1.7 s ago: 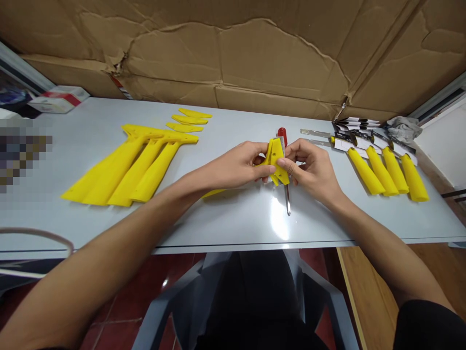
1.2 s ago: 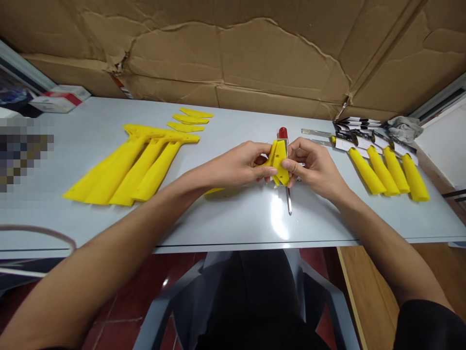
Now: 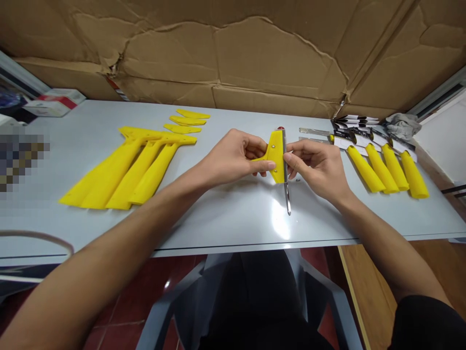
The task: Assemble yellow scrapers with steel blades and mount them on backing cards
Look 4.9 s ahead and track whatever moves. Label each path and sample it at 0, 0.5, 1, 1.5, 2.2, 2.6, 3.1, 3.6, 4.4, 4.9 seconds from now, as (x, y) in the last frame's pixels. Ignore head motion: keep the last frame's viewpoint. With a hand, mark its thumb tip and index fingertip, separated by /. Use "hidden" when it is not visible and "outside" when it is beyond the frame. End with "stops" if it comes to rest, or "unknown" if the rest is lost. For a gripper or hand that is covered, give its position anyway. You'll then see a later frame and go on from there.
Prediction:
yellow scraper with steel blade: (271, 157) (272, 154) (270, 151) (262, 139) (233, 146) (238, 149) (241, 154) (236, 148) (219, 142) (226, 142)
left hand: (281, 169)/(274, 164) (283, 167)/(275, 162) (289, 166)/(274, 159) (272, 149)/(258, 145) (264, 161)/(269, 170) (273, 169)/(273, 173) (277, 174)/(276, 179) (273, 166)/(280, 169) (260, 147)/(268, 154) (262, 153)/(268, 164)
right hand: (281, 159)/(279, 156) (283, 159)/(277, 152) (277, 165)/(278, 154) (308, 144)/(311, 148) (299, 178)/(298, 180) (303, 145)/(300, 144) (292, 152)/(291, 153) (291, 158)/(283, 153) (296, 171)/(289, 172) (307, 154)/(299, 154)

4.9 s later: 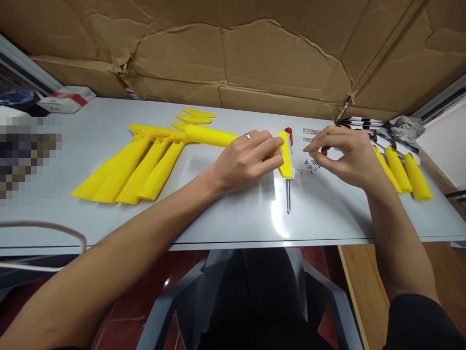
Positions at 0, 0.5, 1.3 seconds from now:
yellow scraper with steel blade: (233, 140) (252, 138) (266, 171)
left hand: (268, 152)/(274, 163) (275, 132)/(267, 129) (294, 159)/(285, 154)
right hand: (312, 154)/(304, 154) (302, 168)/(298, 171) (291, 165)/(288, 161)

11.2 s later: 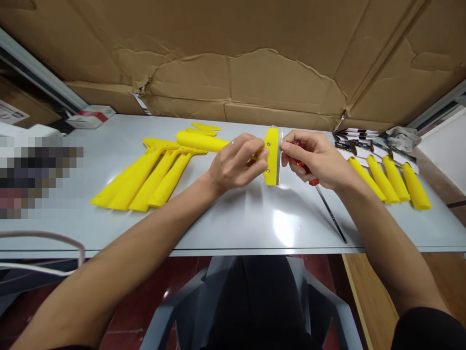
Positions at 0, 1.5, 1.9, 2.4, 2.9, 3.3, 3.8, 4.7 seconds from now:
yellow scraper with steel blade: (224, 146) (218, 154) (218, 153) (219, 150) (217, 151) (216, 154) (212, 155) (270, 151)
red-handled screwdriver: (317, 189) (384, 184) (324, 143) (310, 151) (303, 156) (299, 159) (308, 154) (305, 150)
left hand: (260, 153)/(264, 159) (262, 151)/(271, 155) (262, 149)/(267, 154) (264, 148)/(268, 152) (268, 150)/(272, 150) (270, 156)/(269, 154) (275, 162)/(268, 151) (276, 160)/(276, 149)
right hand: (277, 143)/(284, 155) (307, 168)/(304, 169) (305, 150)/(300, 151) (294, 151)/(291, 149) (280, 157)/(278, 156) (277, 158)/(274, 157) (283, 156)/(280, 153) (280, 159)/(279, 148)

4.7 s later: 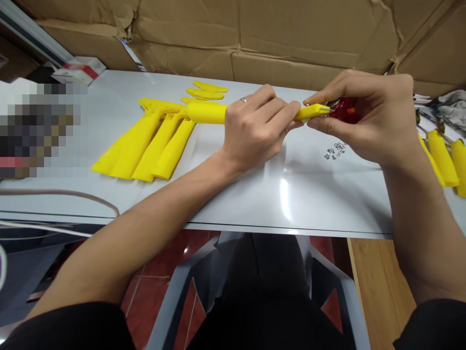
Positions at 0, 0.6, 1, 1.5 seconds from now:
left hand: (299, 127)/(298, 114) (298, 124)/(297, 122) (297, 123)/(295, 125) (294, 124)/(295, 121)
right hand: (307, 123)/(307, 109) (304, 127)/(309, 121) (306, 126)/(305, 120) (308, 123)/(304, 121)

